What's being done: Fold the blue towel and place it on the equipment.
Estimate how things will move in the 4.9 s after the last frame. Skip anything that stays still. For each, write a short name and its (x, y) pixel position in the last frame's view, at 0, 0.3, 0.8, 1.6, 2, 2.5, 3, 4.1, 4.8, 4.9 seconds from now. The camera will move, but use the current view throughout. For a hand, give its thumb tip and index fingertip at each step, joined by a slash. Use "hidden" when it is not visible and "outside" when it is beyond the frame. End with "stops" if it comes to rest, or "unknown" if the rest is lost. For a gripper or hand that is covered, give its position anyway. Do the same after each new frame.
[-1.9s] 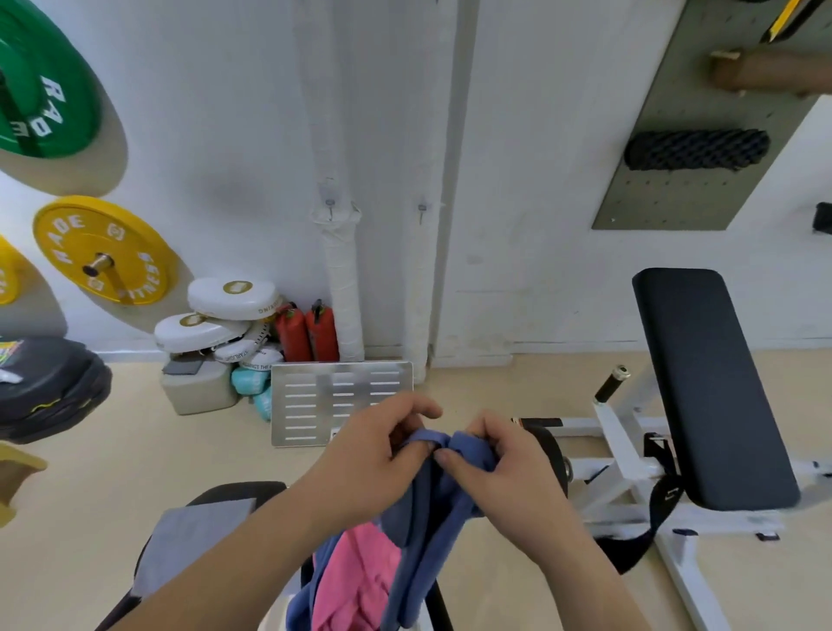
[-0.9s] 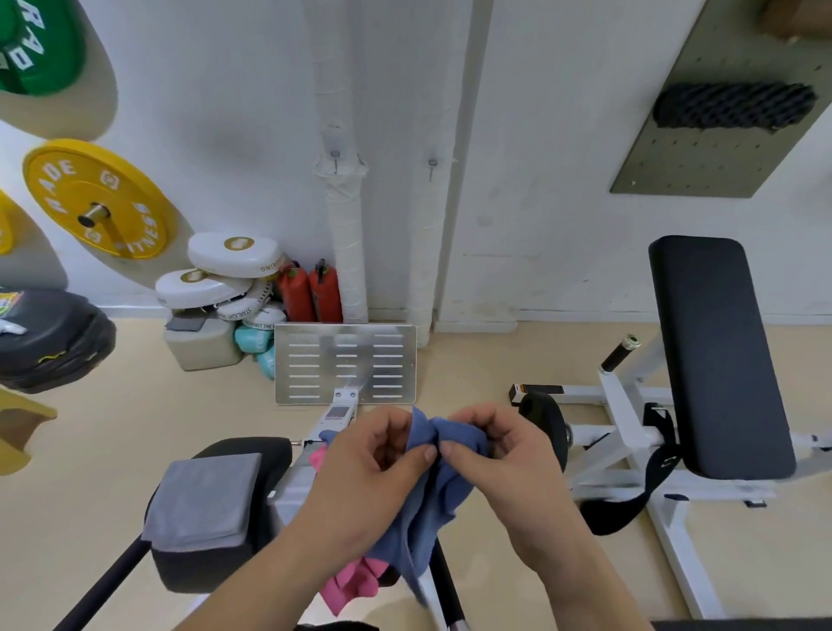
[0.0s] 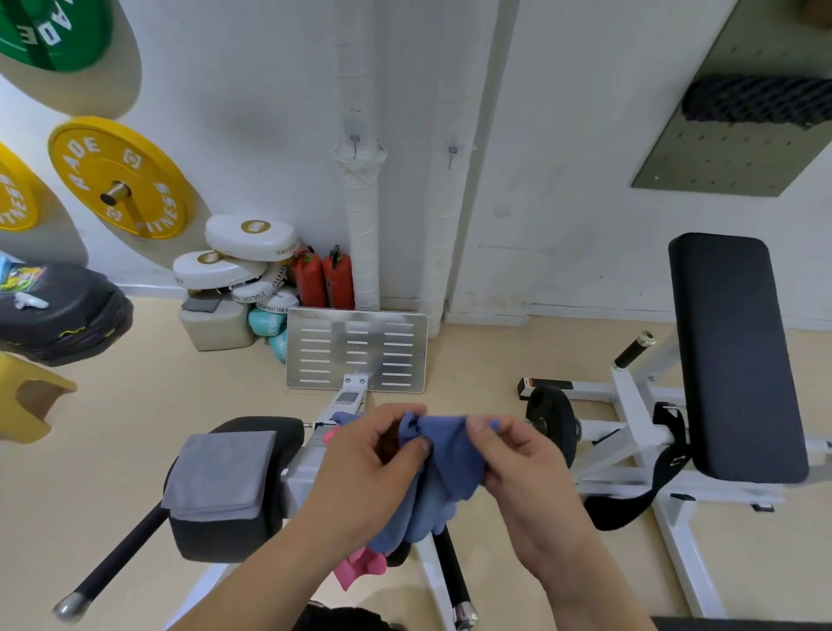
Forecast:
blue towel: (435, 475) (449, 483) (428, 516) (399, 531) (403, 426) (398, 433) (381, 445) (431, 391) (409, 444) (402, 435)
left hand: (417, 439)/(431, 420) (390, 408)/(401, 418) (434, 441)/(464, 433) (422, 427)/(432, 420) (396, 339)/(399, 334) (378, 341)/(387, 339) (347, 335)/(353, 335) (307, 305)/(317, 303) (306, 350)/(308, 357) (322, 354)/(324, 358)
right hand: (472, 424)/(461, 433) (516, 396)/(506, 420) (444, 425)/(437, 421) (447, 438)/(412, 425) (451, 445)/(455, 423) (462, 429)/(451, 418) (465, 498)/(485, 500) (578, 374)/(573, 371) (500, 366)/(503, 380) (483, 372)/(484, 387)

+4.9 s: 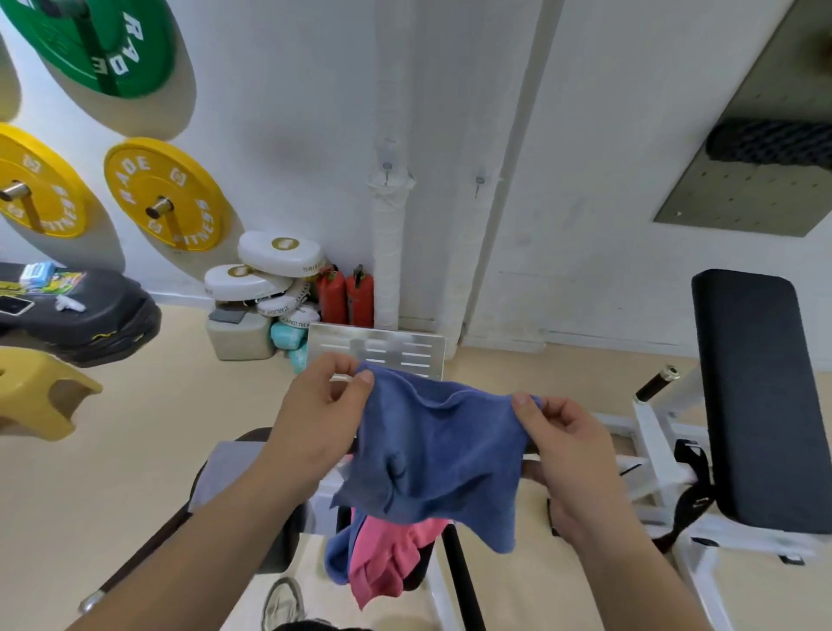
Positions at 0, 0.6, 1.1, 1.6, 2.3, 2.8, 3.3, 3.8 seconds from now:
blue towel: (438, 453) (414, 505) (466, 492) (489, 448) (318, 399) (194, 386) (143, 383) (138, 377)
left hand: (366, 370)/(368, 374) (461, 407)/(482, 407) (432, 500)/(411, 487) (379, 441)/(394, 443) (248, 346)/(249, 373) (204, 353)/(213, 333) (165, 345)/(185, 337) (121, 370)/(128, 363)
right hand: (518, 396)/(517, 411) (465, 422)/(469, 376) (519, 377)/(516, 400) (609, 378)/(595, 392) (413, 333)/(401, 352) (221, 354)/(205, 348) (161, 337)/(152, 365) (190, 375)/(154, 342)

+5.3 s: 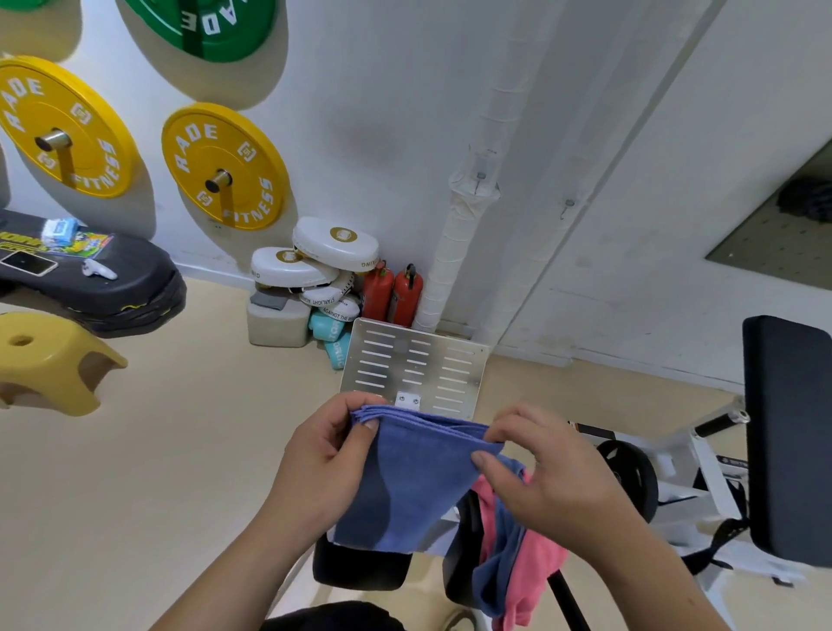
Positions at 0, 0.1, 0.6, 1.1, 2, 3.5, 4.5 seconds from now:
blue towel: (413, 475) (429, 463) (462, 438) (420, 459) (449, 476) (390, 468) (444, 491)
blue towel: (499, 553) (499, 553) (499, 553) (499, 553) (499, 553) (499, 553) (514, 488)
left hand: (367, 419)/(390, 408) (372, 415)/(397, 404) (414, 422)/(420, 424) (405, 408)/(414, 390) (410, 421)/(416, 414) (349, 496)/(344, 457) (534, 537)/(530, 539)
right hand: (474, 458)/(488, 459) (479, 445)/(497, 442) (497, 366)/(519, 347) (455, 454)/(480, 407) (492, 408)/(476, 425) (402, 511)/(427, 474) (566, 566)/(563, 554)

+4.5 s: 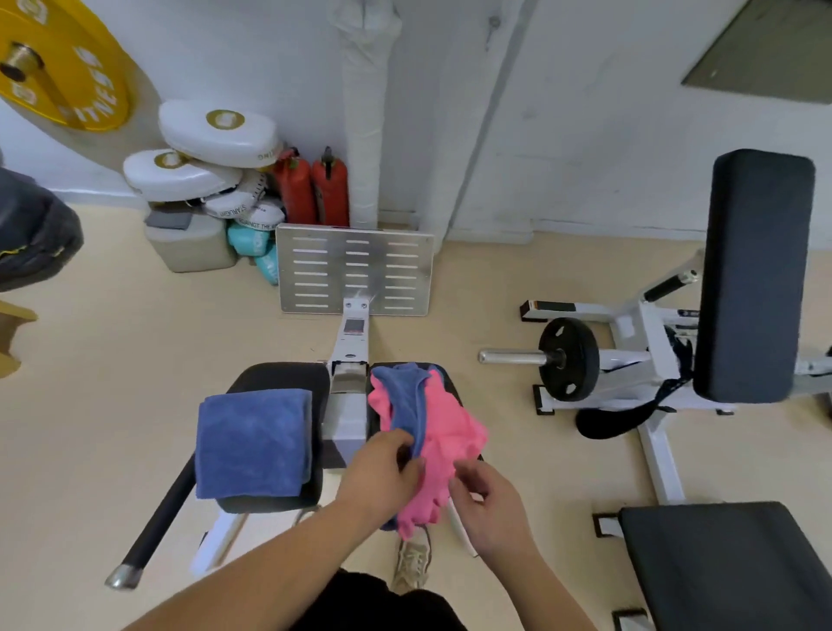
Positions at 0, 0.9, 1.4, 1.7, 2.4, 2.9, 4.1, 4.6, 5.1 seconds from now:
blue towel: (406, 406) (498, 490) hidden hidden hidden hidden hidden hidden hidden
pink towel: (442, 440) (448, 473) outside stops
left hand: (419, 458)/(413, 462) (361, 338)/(364, 346) (459, 348)/(487, 347) (485, 374)/(504, 362) (437, 404)/(470, 392) (489, 452)/(512, 418) (493, 436)/(532, 434) (486, 423)/(469, 388) (512, 437)/(550, 428)
right hand: (452, 483)/(446, 473) (444, 474)/(425, 454) (460, 399)/(454, 352) (498, 371)/(487, 375) (572, 380)/(566, 351) (525, 389)/(526, 402) (552, 443)/(557, 420) (586, 389)/(582, 381) (523, 428)/(515, 427)

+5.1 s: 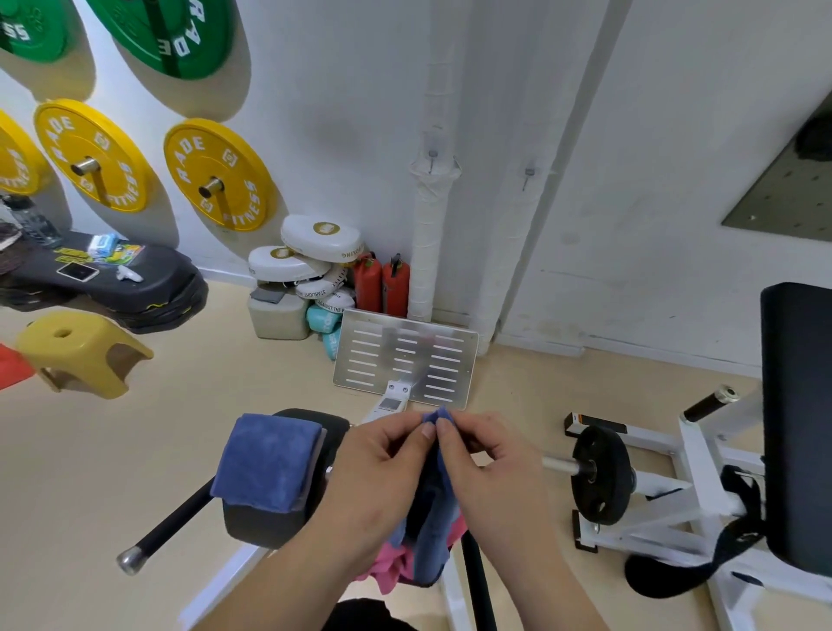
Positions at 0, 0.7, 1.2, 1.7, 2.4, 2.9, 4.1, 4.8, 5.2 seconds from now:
blue towel: (433, 501) (427, 501) (409, 423) (400, 445) (460, 392) (443, 445) (471, 455) (518, 454) (507, 464)
left hand: (430, 425)/(455, 416) (436, 427)/(449, 408) (404, 342)/(417, 343) (350, 340)/(371, 335) (325, 330)/(342, 316) (333, 352)/(346, 358) (434, 485)/(414, 472) (441, 530)/(438, 547) (445, 493)/(473, 508)
right hand: (443, 424)/(432, 415) (447, 458)/(410, 415) (443, 433)/(464, 416) (491, 483)/(497, 491) (578, 362)/(602, 372) (578, 371)/(558, 380) (527, 354)/(522, 370) (594, 366)/(579, 382) (555, 371)/(541, 388)

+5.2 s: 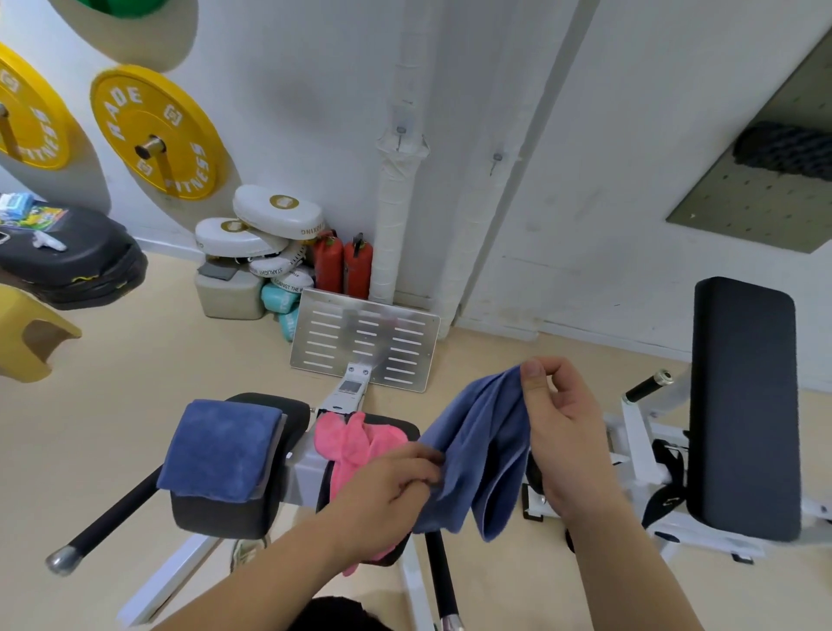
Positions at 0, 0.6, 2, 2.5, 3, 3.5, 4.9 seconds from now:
blue towel: (478, 449) (457, 455) (383, 384) (430, 398) (407, 360) (381, 394) (356, 381)
left hand: (415, 478)/(442, 492) (408, 429)/(431, 425) (346, 395)/(365, 376) (334, 408)/(330, 411) (298, 315)/(302, 289) (299, 310)/(285, 324) (354, 368)/(366, 349)
right hand: (529, 358)/(515, 375) (486, 370)/(480, 385) (417, 276)/(409, 294) (529, 323)/(514, 334) (565, 342)/(547, 347) (530, 357)/(513, 363) (399, 343)/(379, 358)

